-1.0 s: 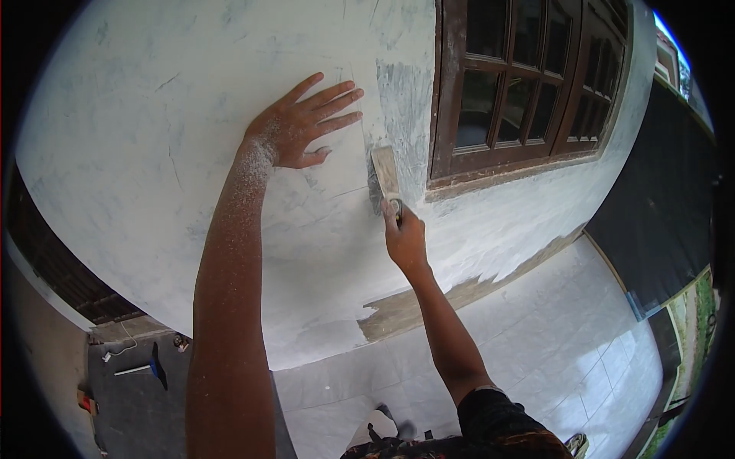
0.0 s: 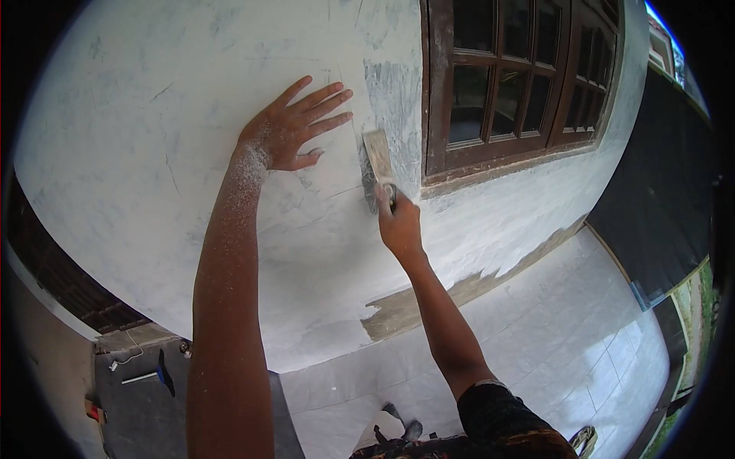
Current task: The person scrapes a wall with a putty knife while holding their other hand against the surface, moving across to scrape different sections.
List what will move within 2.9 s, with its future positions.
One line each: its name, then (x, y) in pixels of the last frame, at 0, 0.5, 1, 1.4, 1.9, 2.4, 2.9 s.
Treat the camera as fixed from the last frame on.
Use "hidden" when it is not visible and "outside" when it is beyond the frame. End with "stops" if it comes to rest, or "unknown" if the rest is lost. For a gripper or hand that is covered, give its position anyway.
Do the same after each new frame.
metal putty knife: (381, 169) (386, 180) (383, 164) (384, 172) (387, 182) (383, 163) (389, 181)

